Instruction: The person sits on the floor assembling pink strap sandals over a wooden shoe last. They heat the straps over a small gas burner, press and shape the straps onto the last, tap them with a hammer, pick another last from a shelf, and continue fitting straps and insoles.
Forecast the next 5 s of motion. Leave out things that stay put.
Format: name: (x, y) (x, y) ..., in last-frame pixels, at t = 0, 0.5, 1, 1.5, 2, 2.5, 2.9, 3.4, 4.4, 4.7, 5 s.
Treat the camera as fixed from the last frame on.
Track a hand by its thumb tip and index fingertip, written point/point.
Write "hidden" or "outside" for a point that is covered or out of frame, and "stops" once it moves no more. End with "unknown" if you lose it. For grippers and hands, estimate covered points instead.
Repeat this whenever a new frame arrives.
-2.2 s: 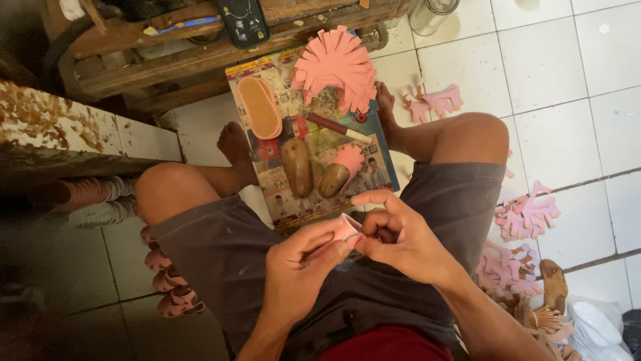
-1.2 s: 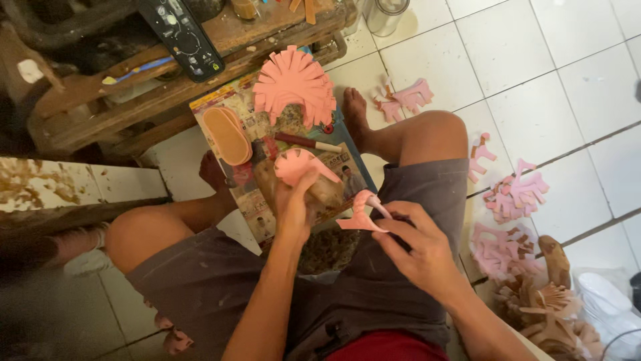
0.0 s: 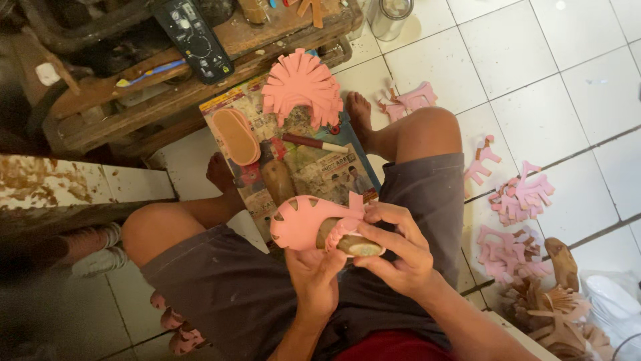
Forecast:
wooden shoe last with pink sandal upper: (320, 229) (318, 225) (316, 241) (307, 248) (310, 232) (302, 246) (298, 263) (298, 253) (281, 203) (219, 253) (227, 248)
pink heel strap piece: (342, 232) (338, 229) (337, 242) (329, 247) (329, 238) (320, 245) (323, 263) (318, 249) (273, 229) (226, 257) (234, 253)
left hand: (341, 253)/(311, 214) (335, 243)/(314, 209) (331, 263)/(317, 222) (322, 263)/(306, 231) (291, 247)/(291, 218) (311, 257)/(307, 232) (314, 278)/(295, 244) (311, 263)/(299, 237) (277, 240)/(263, 235) (230, 253)/(218, 251) (232, 254)/(223, 246)
right hand: (352, 261)/(361, 224) (353, 255)/(354, 220) (348, 272)/(355, 234) (338, 281)/(344, 239) (347, 246)/(343, 213) (334, 271)/(336, 235) (332, 278)/(337, 257) (332, 276)/(335, 240) (317, 237)/(317, 216) (230, 248)/(213, 239) (231, 240)/(227, 235)

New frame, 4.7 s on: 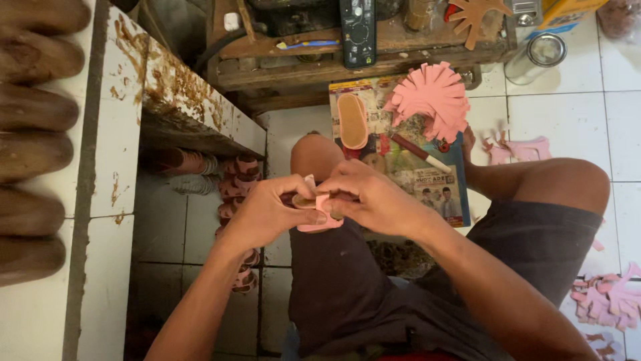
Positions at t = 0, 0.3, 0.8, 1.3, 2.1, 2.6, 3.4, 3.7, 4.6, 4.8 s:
wooden shoe last with pink sandal upper: (320, 209) (325, 209) (328, 211) (330, 209) (346, 231) (347, 238) (362, 200) (369, 190) (366, 205) (350, 212)
pink heel strap piece: (320, 216) (325, 216) (327, 216) (331, 214) (338, 245) (337, 248) (351, 213) (366, 198) (345, 225) (340, 223)
left hand: (324, 214)/(314, 208) (322, 216)/(316, 207) (324, 212)/(315, 208) (330, 225)/(323, 215) (336, 257)/(324, 245) (333, 261)/(323, 248) (321, 234)/(362, 221) (329, 215)/(375, 208) (349, 237)/(334, 223) (341, 232)/(334, 215)
right hand: (328, 210)/(318, 196) (330, 203)/(327, 198) (332, 203)/(329, 194) (331, 216)/(330, 190) (344, 232)/(333, 206) (339, 222)/(333, 214) (352, 165)/(342, 166) (353, 155)/(347, 165) (379, 214)/(366, 165) (348, 207)/(337, 183)

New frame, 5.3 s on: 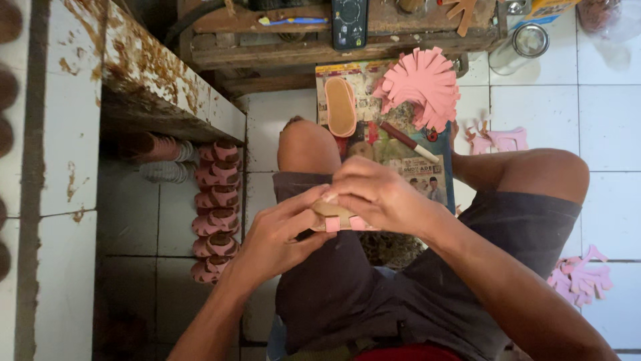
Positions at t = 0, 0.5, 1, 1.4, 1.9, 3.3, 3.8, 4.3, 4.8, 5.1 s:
wooden shoe last with pink sandal upper: (339, 216) (340, 220) (348, 184) (389, 171) (384, 183) (273, 207) (288, 207) (309, 208) (300, 169) (311, 171)
pink heel strap piece: (332, 224) (335, 230) (337, 212) (368, 199) (368, 214) (282, 236) (286, 225) (312, 243) (303, 202) (305, 196)
maroon and white tube hammer: (409, 142) (409, 142) (409, 142) (409, 142) (409, 142) (409, 142) (413, 138) (389, 150) (397, 141) (397, 141)
left hand: (331, 235)/(321, 222) (334, 239)/(325, 229) (342, 217)/(316, 209) (381, 212)/(344, 160) (375, 212)/(361, 169) (234, 194)/(282, 150) (251, 196)/(284, 164) (269, 190)/(293, 156) (284, 164)/(268, 129) (306, 192)/(283, 149)
right hand: (338, 203)/(330, 195) (354, 227)/(333, 203) (389, 179)/(393, 141) (407, 203)/(395, 164) (392, 212)/(391, 174) (402, 158)/(413, 128) (415, 154)/(407, 146) (385, 164)/(385, 161) (369, 163)/(376, 135) (335, 197)/(330, 163)

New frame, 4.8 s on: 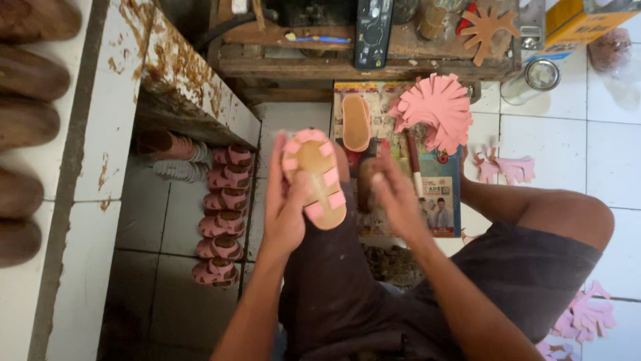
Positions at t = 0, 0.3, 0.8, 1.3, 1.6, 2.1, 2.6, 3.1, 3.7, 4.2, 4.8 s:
wooden shoe last with pink sandal upper: (314, 178) (324, 181) (313, 184) (329, 192) (337, 196) (342, 199) (334, 201) (319, 190) (328, 188) stops
pink heel strap piece: (314, 211) (316, 205) (312, 218) (323, 222) (328, 227) (326, 231) (325, 234) (320, 212) (324, 213) stops
maroon and white tube hammer: (414, 162) (414, 162) (414, 162) (414, 162) (414, 162) (414, 162) (414, 162) (391, 159) (355, 209) (351, 206) (356, 209)
left hand: (300, 173)/(287, 138) (318, 201)/(300, 158) (309, 195)/(304, 161) (316, 186)/(321, 164) (332, 186)/(335, 171) (353, 198)/(341, 183) (326, 213)/(333, 167) (310, 166)/(312, 147) (328, 168)/(324, 143) stops
right hand: (380, 179)/(388, 152) (346, 209)/(343, 175) (331, 208)/(337, 164) (349, 186)/(342, 154) (357, 189)/(346, 164) (358, 198)/(350, 177) (381, 172)/(381, 154) (392, 185)/(385, 162) (375, 215)/(364, 195) (369, 221)/(360, 197) (372, 223)/(365, 202)

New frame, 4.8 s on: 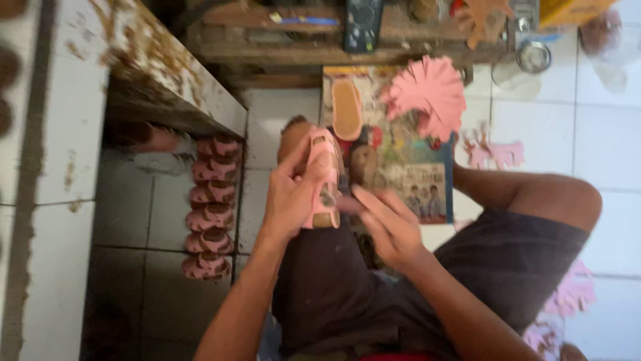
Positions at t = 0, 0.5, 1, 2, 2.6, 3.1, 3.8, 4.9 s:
wooden shoe last with pink sandal upper: (322, 180) (323, 184) (318, 183) (319, 193) (326, 197) (326, 175) (332, 186) (329, 198)
pink heel strap piece: (319, 206) (321, 209) (318, 208) (311, 228) (318, 231) hidden hidden hidden
maroon and white tube hammer: (350, 205) (333, 173) (349, 193) (359, 183) (341, 183) (350, 188) (369, 200) (376, 195)
left hand: (321, 156)/(315, 131) (317, 159)/(316, 135) (309, 158)/(311, 140) (338, 203)/(337, 154) (340, 209)/(339, 158) (343, 206)/(341, 143) (348, 216)/(347, 157) (340, 217)/(345, 167)
right hand: (366, 215)/(358, 193) (356, 196)/(350, 172) (359, 201)/(354, 175) (366, 190)/(358, 166) (366, 198)/(362, 174) (368, 192)/(362, 169) (372, 204)/(368, 182) (374, 204)/(369, 183)

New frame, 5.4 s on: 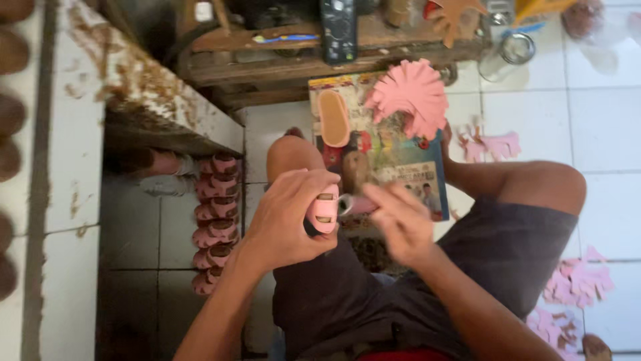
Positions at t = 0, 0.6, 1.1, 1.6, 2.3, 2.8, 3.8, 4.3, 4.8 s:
wooden shoe last with pink sandal upper: (322, 208) (375, 207) (332, 192) (329, 199) (323, 201) (301, 190) (305, 193) (309, 197) (309, 200)
pink heel strap piece: hidden (356, 178) (321, 166) (317, 168) (310, 169) (287, 170) (291, 170) (296, 173) (298, 175)
maroon and white tube hammer: (364, 205) (390, 150) (348, 225) (376, 223) (371, 224) (326, 216) (342, 219) (348, 197) (332, 205)
left hand: (330, 224)/(332, 178) (382, 202)/(348, 160) (318, 169)/(324, 166) (320, 175)/(326, 172) (318, 177)/(329, 174) (294, 168)/(272, 149) (304, 170)/(284, 150) (309, 172)/(294, 152) (312, 174)/(297, 152)
right hand: (374, 207)/(366, 184) (372, 182)/(368, 163) (376, 229)/(373, 210) (381, 228)/(377, 208) (384, 233)/(380, 215) (351, 224)/(343, 204) (356, 220)/(346, 203) (357, 204)/(348, 186) (354, 211)/(344, 192)

